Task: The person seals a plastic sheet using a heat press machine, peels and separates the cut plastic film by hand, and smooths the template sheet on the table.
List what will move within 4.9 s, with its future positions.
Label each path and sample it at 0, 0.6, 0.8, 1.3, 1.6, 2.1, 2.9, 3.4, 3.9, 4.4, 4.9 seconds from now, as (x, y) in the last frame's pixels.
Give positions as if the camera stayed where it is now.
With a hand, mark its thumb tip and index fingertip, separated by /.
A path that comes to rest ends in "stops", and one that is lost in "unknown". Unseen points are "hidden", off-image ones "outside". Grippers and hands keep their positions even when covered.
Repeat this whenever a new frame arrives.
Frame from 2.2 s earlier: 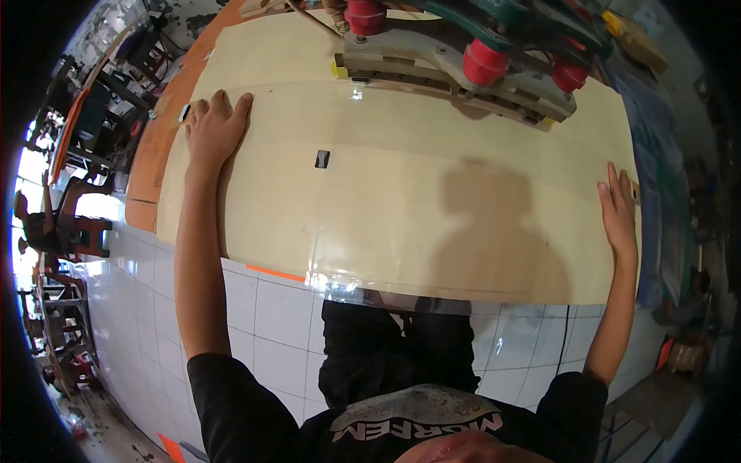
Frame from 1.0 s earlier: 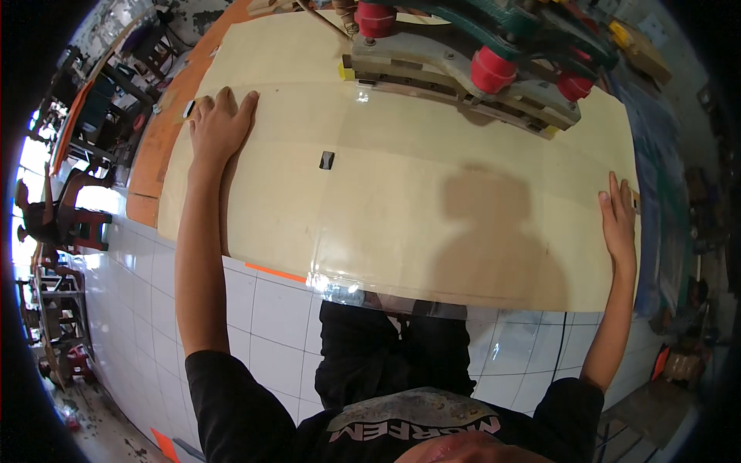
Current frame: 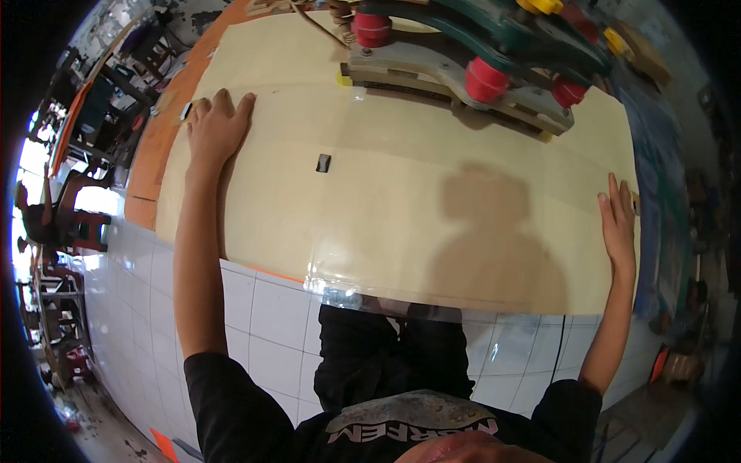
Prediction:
clear plastic sheet: (424, 199) (422, 200) (423, 199) (425, 199) (424, 195) (434, 192) (442, 199) stops
left hand: (249, 98)/(223, 94) (241, 100)/(215, 93) (241, 100)/(215, 92) (245, 100)/(218, 93) (244, 100)/(218, 92) (239, 92)/(215, 87) (223, 145)/(215, 126) (193, 174)/(204, 189) (192, 179)/(205, 194) stops

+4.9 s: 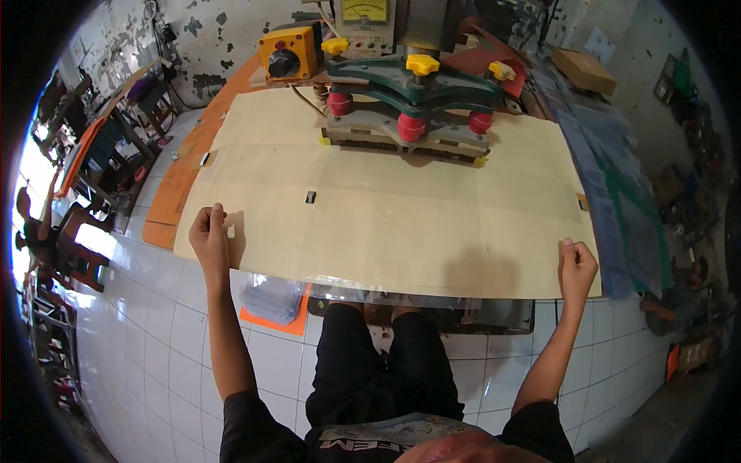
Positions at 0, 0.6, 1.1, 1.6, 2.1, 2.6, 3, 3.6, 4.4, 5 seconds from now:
left hand: (216, 205)/(223, 222) (216, 204)/(225, 220) (215, 204)/(222, 220) (213, 206)/(220, 221) (256, 183)/(250, 190) (307, 150)/(296, 155) (308, 154)/(294, 158) (310, 155)/(295, 160) (309, 158)/(299, 163) (314, 162)/(295, 166)
right hand: (569, 239)/(570, 261) (569, 239)/(569, 260) (569, 238)/(571, 260) (569, 239)/(570, 261) (565, 235)/(568, 247) (566, 203)/(584, 209) (560, 203)/(580, 204) (547, 217)/(551, 215) (651, 294)/(649, 280) (472, 221)/(473, 189)

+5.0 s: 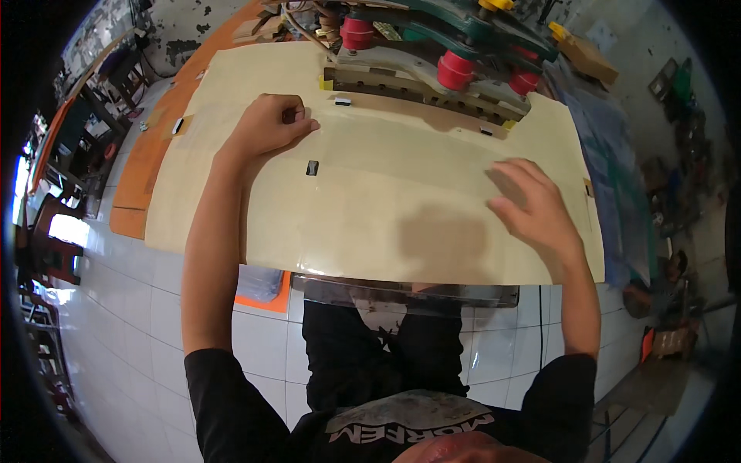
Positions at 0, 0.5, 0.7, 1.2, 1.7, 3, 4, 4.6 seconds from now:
clear plastic sheet: (405, 203) (402, 204) (400, 208) (396, 209) (419, 201) (433, 204) (431, 208) (432, 197)
left hand: (314, 124)/(291, 128) (322, 123)/(300, 130) (323, 125)/(304, 134) (320, 118)/(304, 127) (358, 101)/(350, 72) (392, 139)/(381, 132) (399, 144)/(391, 125) (395, 134)/(388, 125)
right hand: (500, 202)/(502, 167) (462, 185)/(471, 140) (464, 187)/(475, 143) (487, 172)/(494, 166) (538, 159)/(540, 158) (557, 165)/(550, 169) stops

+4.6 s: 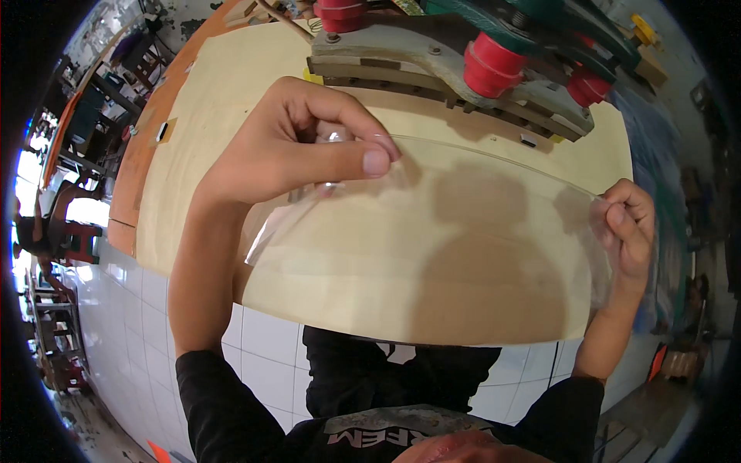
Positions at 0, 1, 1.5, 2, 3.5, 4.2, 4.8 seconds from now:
clear plastic sheet: (446, 237) (464, 245) (456, 239) (458, 240) (449, 236) (439, 238) (435, 249)
left hand: (386, 174)/(382, 152) (274, 121)/(277, 117) (226, 106)/(234, 101) (210, 96)/(217, 94) (220, 93)/(224, 98) (231, 114)/(237, 114) (247, 129)/(252, 122)
right hand: (615, 208)/(605, 211) (597, 218)/(592, 217) (593, 221)/(590, 217) (599, 229)/(600, 226) (588, 210)/(582, 203) (560, 210)/(557, 194) (544, 225)/(548, 201)

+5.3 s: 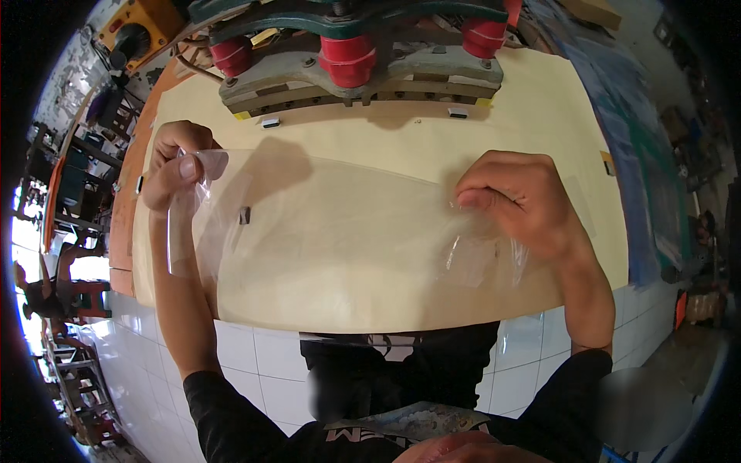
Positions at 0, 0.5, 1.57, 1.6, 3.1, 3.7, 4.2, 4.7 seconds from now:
clear plastic sheet: (353, 245) (353, 249) (348, 234) (348, 234) (338, 251) (329, 257) stops
left hand: (184, 169)/(194, 165) (202, 168)/(216, 165) (235, 136)/(248, 134) (235, 136)/(247, 134) (262, 174)/(265, 174) (269, 176)/(267, 180) (263, 176)/(260, 177) (265, 174)/(271, 163)
right hand: (467, 201)/(466, 194) (438, 206)/(434, 178) (383, 149)/(387, 148) (383, 144)/(386, 147) (394, 164)/(381, 144) (404, 184)/(369, 165) (413, 176)/(380, 164) (413, 174)/(379, 161)

